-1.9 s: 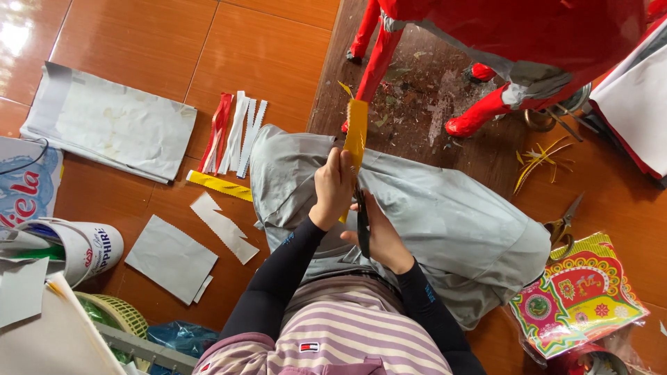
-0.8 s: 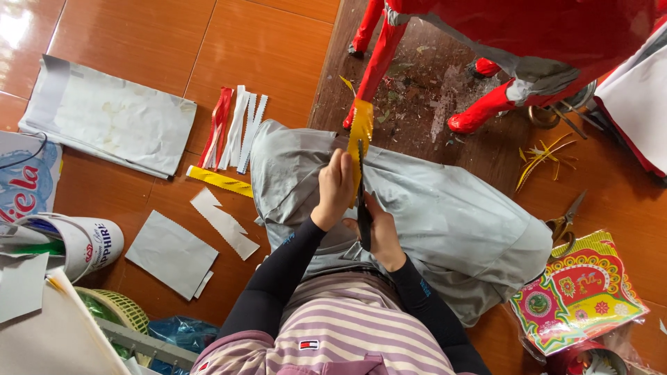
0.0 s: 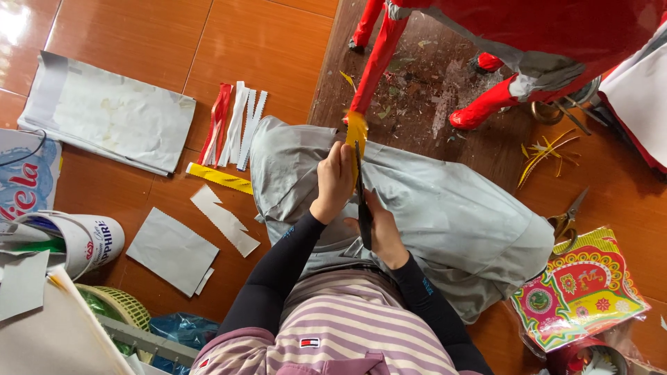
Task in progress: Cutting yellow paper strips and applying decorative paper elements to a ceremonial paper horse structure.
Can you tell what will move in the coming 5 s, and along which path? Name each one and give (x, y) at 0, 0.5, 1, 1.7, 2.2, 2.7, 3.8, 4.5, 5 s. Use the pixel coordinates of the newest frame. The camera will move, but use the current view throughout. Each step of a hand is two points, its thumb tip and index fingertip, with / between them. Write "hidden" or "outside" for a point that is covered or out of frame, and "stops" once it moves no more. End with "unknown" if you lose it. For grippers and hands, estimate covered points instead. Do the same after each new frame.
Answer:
yellow paper strip: (355, 144) (362, 143) (357, 146) (354, 147) (359, 157) (222, 162) (266, 191) stops
black-handled scissors: (363, 201) (364, 197) (362, 203) (361, 207) (370, 208) (358, 223) (584, 208) (580, 217) (580, 217)
left hand: (347, 145)/(348, 157) (351, 151)/(347, 166) (347, 148)/(346, 163) (343, 146)/(340, 158) (334, 138)/(348, 149) (215, 170)/(219, 165) (404, 178)/(407, 165) (405, 185)/(395, 173) (398, 175)/(379, 172)
right hand: (344, 221)/(358, 189) (347, 215)/(359, 186) (340, 225)/(358, 190) (343, 230)/(356, 188) (358, 231)/(368, 200) (352, 249)/(354, 214) (584, 225)/(588, 218) (450, 181)/(459, 186) (454, 181)/(460, 189)

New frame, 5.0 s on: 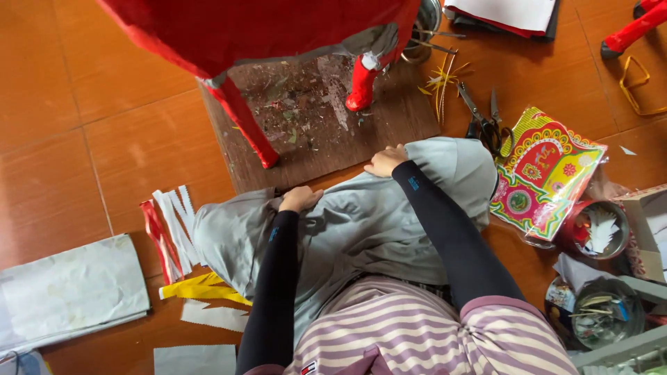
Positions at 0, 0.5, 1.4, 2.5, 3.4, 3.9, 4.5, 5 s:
plastic packet of colorful printed papers: (542, 173) (542, 173) (568, 184) (657, 159) (324, 187) (328, 183) (330, 183) (324, 179)
left hand: (323, 193)/(309, 199) (295, 199)/(282, 202) (387, 214)/(388, 204) (374, 207)/(376, 201) (309, 212)/(315, 204) (295, 210)/(309, 204) (312, 217)/(316, 203) (312, 215)/(316, 202)
right hand: (367, 170)/(379, 171) (368, 175)/(373, 167) (536, 180)/(543, 182) outside (317, 201)/(311, 191) (334, 221)/(325, 208) (376, 321)/(347, 345) (326, 226)/(326, 221)

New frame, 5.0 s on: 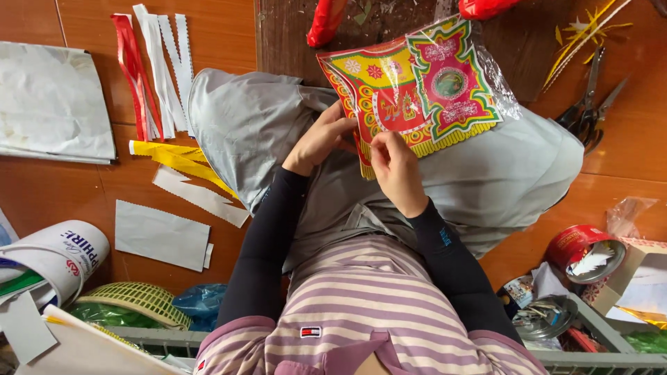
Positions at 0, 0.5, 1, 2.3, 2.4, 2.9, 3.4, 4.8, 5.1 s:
plastic packet of colorful printed papers: (415, 96) (416, 95) (410, 93) (413, 87) (412, 90) (413, 93) (416, 93) (430, 98) (431, 83)
curved printed sheet with white back: hidden hidden hidden hidden hidden hidden hidden (368, 117) (323, 146)
left hand: (356, 119)/(365, 100) (363, 137)/(368, 118) (363, 127)/(367, 110) (364, 114)/(345, 76) (361, 113)/(348, 88) (354, 105)/(363, 103) (354, 104)/(361, 102) (329, 94)/(345, 91) (346, 100)/(353, 95)
right hand: (373, 147)/(377, 142) (375, 133)/(392, 99) (362, 157)/(370, 148) (371, 142)/(373, 135) (371, 142)/(376, 142) (369, 144)/(371, 135) (369, 145)/(373, 139) (339, 187)/(341, 187) (314, 248)/(315, 243)

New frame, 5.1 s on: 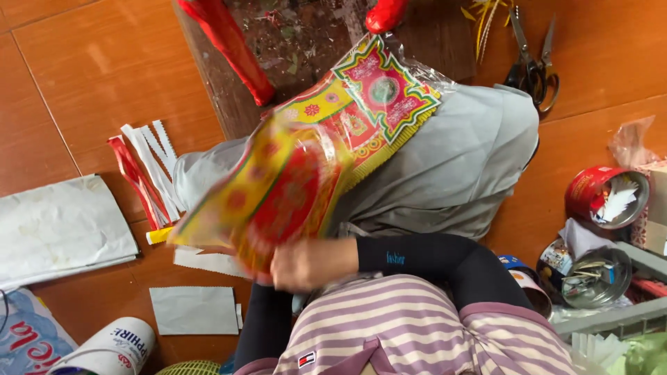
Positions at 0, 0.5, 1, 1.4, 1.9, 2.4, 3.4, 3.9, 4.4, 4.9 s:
plastic packet of colorful printed papers: (360, 115) (339, 129) (350, 123) (354, 122) (351, 129) (347, 125) (342, 122) (347, 118) stops
curved printed sheet with white back: (269, 198) (517, 106) (568, 138) (536, 152) stops
left hand: (295, 154)/(302, 148) (310, 154)/(309, 146) (314, 150)/(315, 143) (303, 149)/(317, 143) (319, 159)/(314, 143) (318, 157)/(307, 139) (301, 160)/(260, 137) (308, 159)/(301, 133) stops
right hand: (288, 286)/(286, 281) (612, 133)/(634, 122) (573, 186)/(581, 182) (373, 174)/(366, 159) (316, 267)/(290, 260) (302, 228)/(299, 224) (335, 183)/(337, 181) (339, 186)/(343, 185) (332, 191)/(317, 173) (335, 188)/(341, 183)

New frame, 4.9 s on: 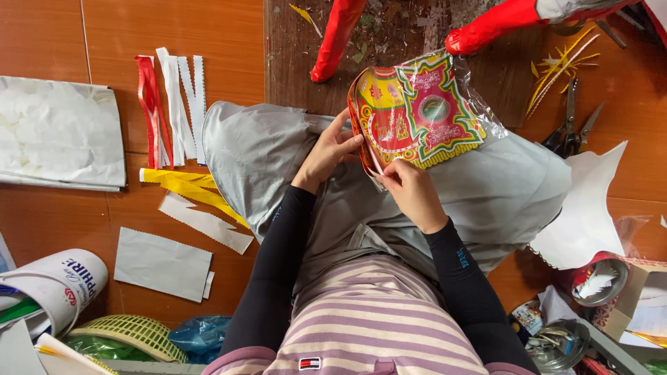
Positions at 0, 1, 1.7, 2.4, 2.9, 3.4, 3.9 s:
right hand: (379, 178)/(386, 175) (375, 176)/(381, 168) (370, 179)/(374, 168) (369, 179)/(367, 164) (370, 177)/(372, 166) (369, 179)/(373, 175) (368, 181)/(369, 177)

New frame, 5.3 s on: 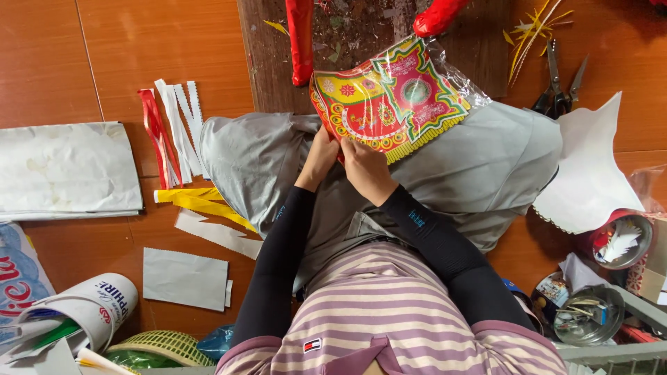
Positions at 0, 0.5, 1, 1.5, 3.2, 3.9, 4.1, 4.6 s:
plastic packet of colorful printed papers: (394, 100) (398, 100) (396, 98) (401, 100) (380, 108) (387, 113) (387, 114) (381, 117)
left hand: (343, 134)/(346, 119) (338, 144)/(340, 137) (357, 127)/(355, 119) (369, 130)/(362, 118) (313, 114)/(339, 108) (335, 129)/(320, 104) (331, 131)/(311, 108) (345, 126)/(343, 109)
right hand: (347, 151)/(346, 144) (330, 167)/(324, 151) (356, 152)/(345, 131) (362, 163)/(350, 140) outside (438, 96)/(442, 84) (460, 86)/(472, 69) (445, 92)/(455, 72)

